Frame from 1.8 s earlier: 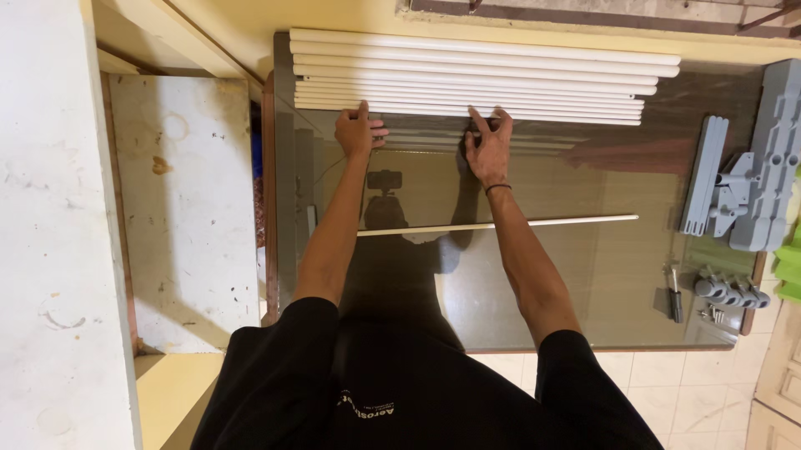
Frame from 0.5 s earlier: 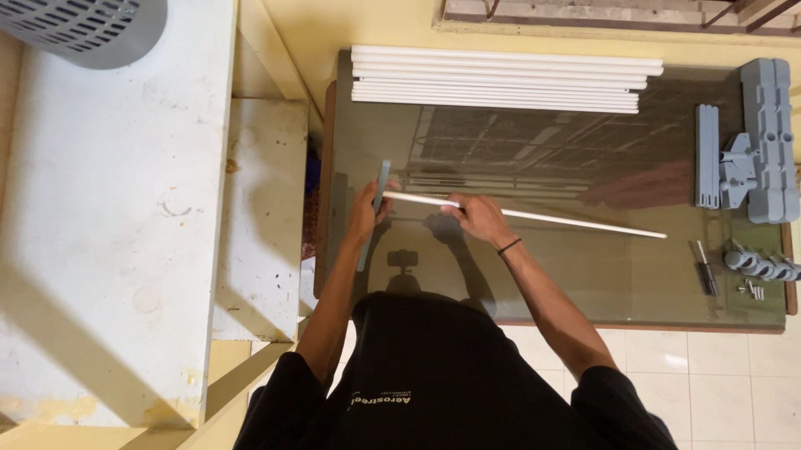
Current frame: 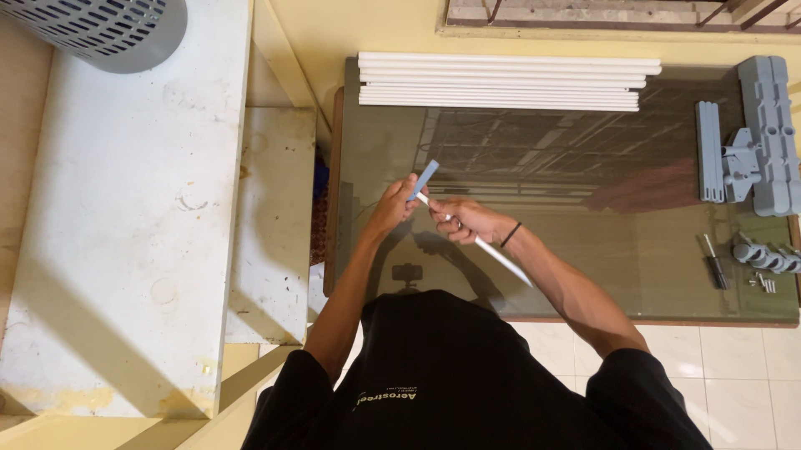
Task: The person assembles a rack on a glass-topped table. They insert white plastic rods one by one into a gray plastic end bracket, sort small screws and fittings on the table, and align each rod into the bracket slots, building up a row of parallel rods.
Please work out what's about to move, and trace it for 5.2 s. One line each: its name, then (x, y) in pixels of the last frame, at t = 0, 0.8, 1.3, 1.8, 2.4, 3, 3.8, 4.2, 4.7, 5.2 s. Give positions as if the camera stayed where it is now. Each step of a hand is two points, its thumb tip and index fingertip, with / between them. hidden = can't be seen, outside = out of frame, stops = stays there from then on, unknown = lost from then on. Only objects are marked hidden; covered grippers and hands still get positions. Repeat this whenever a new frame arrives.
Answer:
thin white plastic rod: (532, 286) (529, 295) (543, 301) (555, 295) (527, 314) (560, 278) (550, 287) (541, 311) (534, 310) (535, 303)
slim gray-blue end bracket: (400, 205) (413, 205) (408, 214) (413, 217) (413, 222) (410, 223) (417, 221) (421, 222) (421, 222) (416, 218)
left hand: (412, 174)/(424, 195) (429, 181)/(435, 201) (425, 186)/(430, 205) (426, 190)/(432, 208) (430, 194)/(434, 213) (420, 188)/(427, 207) (430, 188)/(435, 207) (438, 192)/(439, 212) (434, 196)/(437, 216) (428, 190)/(432, 212)
right hand: (432, 201)/(447, 218) (440, 206)/(457, 229) (429, 213)/(444, 230) (433, 217)/(450, 232) (444, 218)/(456, 237) (452, 225)/(458, 231) (456, 227)/(467, 240) (460, 229)/(475, 251) (459, 228)/(476, 251) (456, 223)/(472, 246)

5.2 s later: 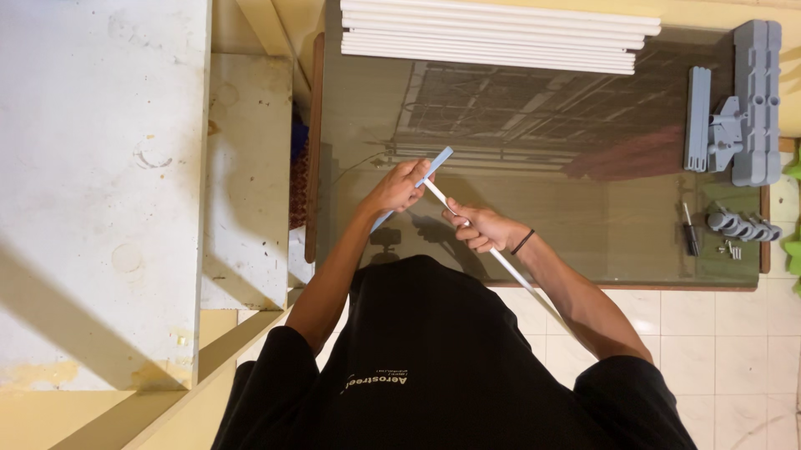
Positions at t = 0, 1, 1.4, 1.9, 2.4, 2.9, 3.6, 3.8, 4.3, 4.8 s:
thin white plastic rod: (526, 284) (527, 284) (535, 284) (528, 285) (523, 284) (524, 289) (509, 301) (531, 298) (508, 302) (519, 294)
right hand: (453, 197)/(467, 223) (446, 205)/(461, 225) (439, 203)/(453, 221) (442, 206)/(452, 212) (450, 191)/(459, 215) (435, 199)/(441, 212) (440, 196)/(450, 221) (436, 203)/(445, 215) (442, 197)/(452, 222) (437, 198)/(449, 221)

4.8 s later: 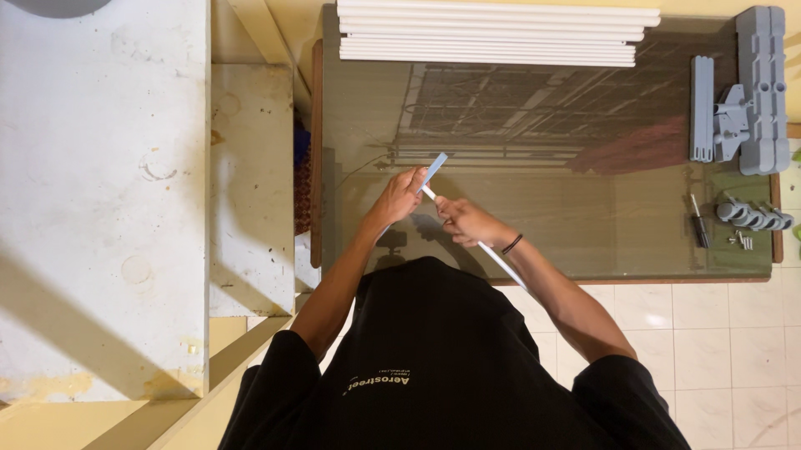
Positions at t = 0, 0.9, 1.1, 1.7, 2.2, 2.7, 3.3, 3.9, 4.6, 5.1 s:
thin white plastic rod: (526, 289) (517, 297) (526, 293) (513, 299) (517, 299) (513, 299) (511, 299) (518, 296) (533, 317) (476, 278)
slim gray-blue end bracket: (408, 198) (412, 200) (410, 205) (411, 203) (413, 205) (392, 219) (381, 218) (367, 212) (374, 207) (374, 207)
left hand: (423, 167)/(423, 190) (426, 172)/(427, 193) (425, 174)/(426, 195) (419, 171)/(428, 191) (426, 179)/(430, 191) (403, 193)/(404, 184) (388, 201)/(386, 193) (401, 193)/(404, 188) (405, 217)/(412, 216) (303, 228)/(310, 223)
right hand: (438, 198)/(451, 221) (449, 202)/(459, 223) (437, 210)/(447, 226) (435, 201)/(449, 224) (436, 205)/(445, 225) (437, 204)/(444, 225) (429, 205)/(440, 226) (431, 201)/(443, 222) (441, 240)/(445, 254) (513, 293)/(511, 290)

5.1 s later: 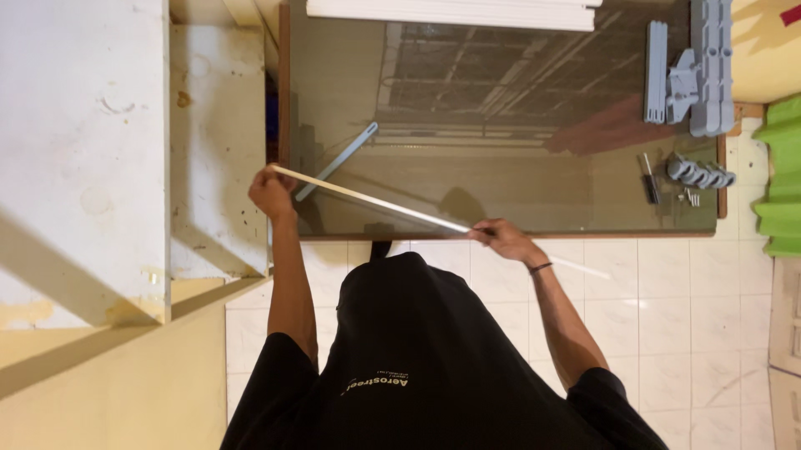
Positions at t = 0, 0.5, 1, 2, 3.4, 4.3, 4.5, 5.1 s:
thin white plastic rod: (436, 221) (455, 250) (485, 228) (533, 191) (474, 68) outside stops
left hand: (269, 168)/(275, 163) (354, 219)/(344, 211) (459, 215)/(455, 211) (493, 185)/(492, 178) (411, 77)/(416, 83) (408, 8)/(409, 19) (407, 9)/(405, 19) (407, 17)/(404, 22)
right hand: (469, 234)/(470, 235) (511, 257)/(509, 249) (541, 232)/(545, 222) (564, 204)/(569, 187) (506, 84)/(501, 78) (502, 21)/(503, 17) (503, 19)/(504, 15) (500, 29)/(504, 14)

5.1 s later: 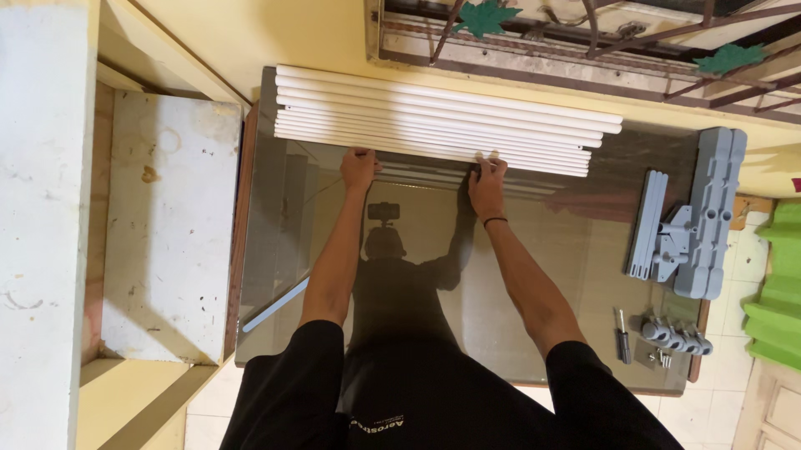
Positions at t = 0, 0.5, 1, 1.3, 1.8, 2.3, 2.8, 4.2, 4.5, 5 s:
slim gray-blue end bracket: (285, 299) (285, 299) (356, 291) (418, 329) (518, 349) (557, 323) (612, 260) (651, 241) (659, 235) (659, 235)
left hand: (372, 150)/(369, 153) (325, 252)/(308, 240) (361, 290)/(362, 272) (415, 326)/(435, 315) (472, 362)/(485, 345) (534, 344)/(538, 329) (577, 288)/(583, 267) (608, 285)/(614, 241) (604, 286)/(626, 255) (611, 290)/(636, 254)
right hand: (473, 172)/(477, 158) (471, 241)/(478, 228) (465, 279)/(466, 266) (462, 337)/(467, 322) (506, 381)/(513, 380) (535, 366)/(539, 355) (591, 347)/(592, 338) (630, 295)/(642, 280) (627, 298)/(643, 279) (623, 300)/(646, 278)

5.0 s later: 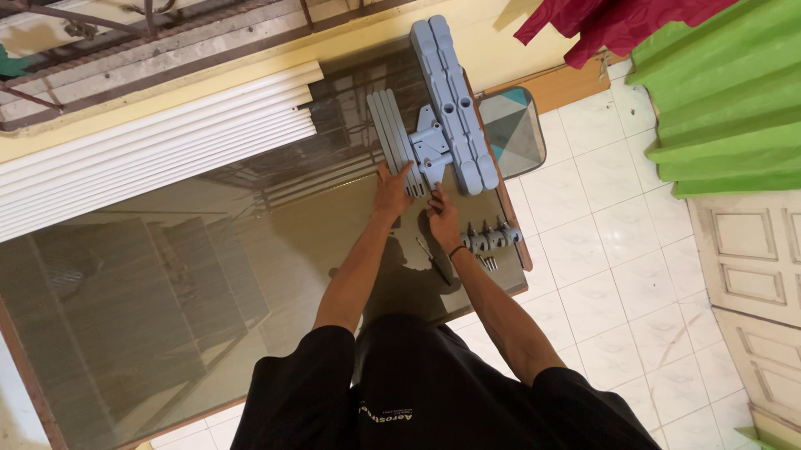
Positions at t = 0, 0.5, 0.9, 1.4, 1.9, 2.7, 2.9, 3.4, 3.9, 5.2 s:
bunch of gray caster wheels: (492, 239) (492, 239) (492, 239) (492, 239) (492, 239) (492, 239) (487, 229) (492, 222) (496, 223) (473, 216)
left hand: (412, 205)/(412, 163) (416, 167)/(425, 134) (419, 165)/(434, 139) (400, 178)/(392, 151) (411, 192)/(391, 162) (443, 224)/(440, 199) (465, 250)/(468, 218) (471, 241)/(473, 217) (477, 242)/(479, 217) (461, 248)/(461, 244)
right hand: (431, 208)/(438, 178) (431, 211)/(438, 178) (430, 211)/(439, 178) (439, 211)/(444, 195) (430, 244)/(431, 231) (472, 239)/(483, 225) (499, 236)/(524, 221) (494, 228)/(519, 207) (497, 228)/(519, 206) (476, 252)/(472, 234)

